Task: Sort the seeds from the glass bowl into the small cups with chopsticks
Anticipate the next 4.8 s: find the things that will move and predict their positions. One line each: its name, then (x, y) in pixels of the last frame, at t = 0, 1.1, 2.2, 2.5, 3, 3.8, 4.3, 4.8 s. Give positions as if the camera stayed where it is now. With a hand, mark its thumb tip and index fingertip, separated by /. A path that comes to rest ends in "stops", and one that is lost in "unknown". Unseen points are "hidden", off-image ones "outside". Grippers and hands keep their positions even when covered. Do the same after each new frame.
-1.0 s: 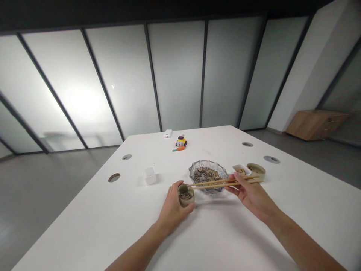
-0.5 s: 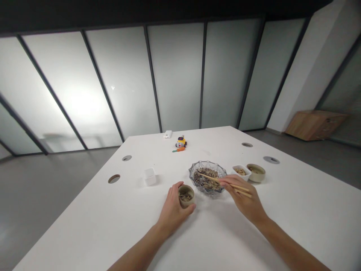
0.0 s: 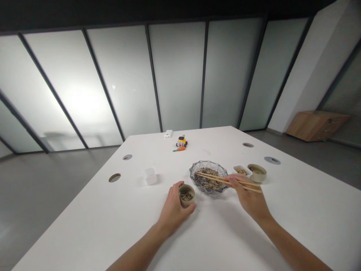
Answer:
pair of wooden chopsticks: (228, 181) (230, 183) (226, 179) (224, 181) (236, 178) (233, 182) (238, 175) (244, 178)
right hand: (229, 177)/(225, 179) (228, 179)/(224, 180) (238, 170)/(235, 174) (234, 172)/(233, 175) (241, 171)/(234, 176) (230, 179)/(226, 181) (244, 167)/(241, 172) (245, 170)/(238, 174)

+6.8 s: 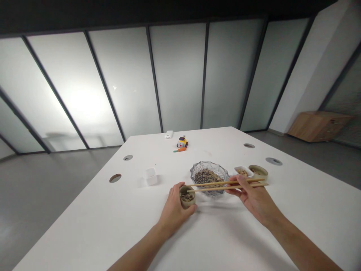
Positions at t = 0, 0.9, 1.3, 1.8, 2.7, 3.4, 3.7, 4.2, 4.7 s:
right hand: (238, 174)/(233, 178) (231, 180)/(227, 182) (233, 179)/(228, 182) (230, 182)/(227, 184) (229, 183)/(225, 185) (231, 181)/(228, 183) (227, 184)/(224, 185) (228, 183)/(225, 186) (226, 186)/(221, 189)

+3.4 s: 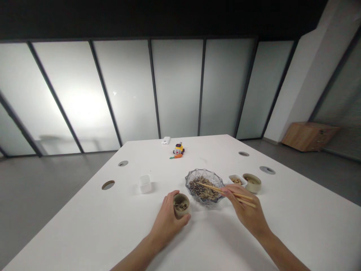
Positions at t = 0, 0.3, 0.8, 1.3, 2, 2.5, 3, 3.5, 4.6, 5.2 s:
pair of wooden chopsticks: (226, 193) (221, 194) (223, 195) (220, 196) (230, 188) (222, 192) (218, 192) (220, 192) (221, 189) (224, 187)
right hand: (225, 190)/(221, 192) (220, 192)/(217, 194) (222, 192)/(218, 195) (219, 195)/(215, 198) (235, 182)/(229, 186) (234, 183)/(227, 188) (217, 192)/(214, 191) (221, 189)/(216, 192) (224, 184)/(218, 185) (227, 181)/(221, 185)

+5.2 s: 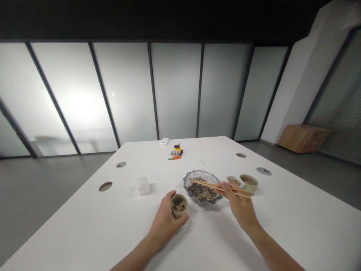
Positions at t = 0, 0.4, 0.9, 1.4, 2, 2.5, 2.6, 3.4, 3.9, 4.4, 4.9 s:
pair of wooden chopsticks: (221, 187) (219, 188) (226, 187) (218, 192) (225, 186) (220, 186) (219, 187) (229, 187) (222, 191) (225, 189) (216, 197)
right hand: (224, 182)/(218, 186) (230, 180)/(229, 182) (232, 179)/(227, 183) (216, 191)/(213, 192) (232, 179)/(230, 183) (233, 179)/(232, 181) (234, 180)/(233, 182) (233, 180)/(228, 184) (220, 189)/(217, 190) (224, 185)/(220, 187) (227, 182)/(223, 189)

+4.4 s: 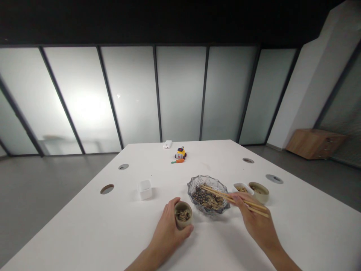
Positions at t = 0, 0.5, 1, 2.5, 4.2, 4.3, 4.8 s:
pair of wooden chopsticks: (234, 199) (225, 209) (239, 199) (238, 199) hidden (220, 247) (228, 228)
left hand: (187, 228)/(180, 200) (187, 229)/(180, 200) (188, 227)/(181, 200) (188, 228)/(180, 200) (157, 189)/(166, 197) stops

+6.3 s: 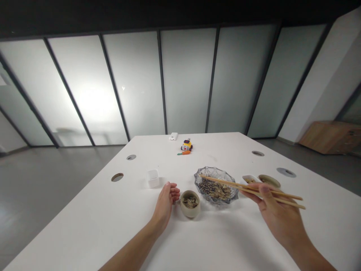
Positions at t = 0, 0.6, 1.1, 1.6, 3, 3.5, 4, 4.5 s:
pair of wooden chopsticks: (249, 189) (245, 192) (244, 188) (239, 192) (247, 189) (243, 187) (251, 187) (241, 212)
right hand: (260, 184)/(250, 187) (246, 184)/(242, 189) (258, 179)/(256, 183) (259, 182)/(256, 183) (248, 184)/(243, 186) (255, 179)/(254, 182) (256, 180)/(250, 183) (251, 199)/(243, 209)

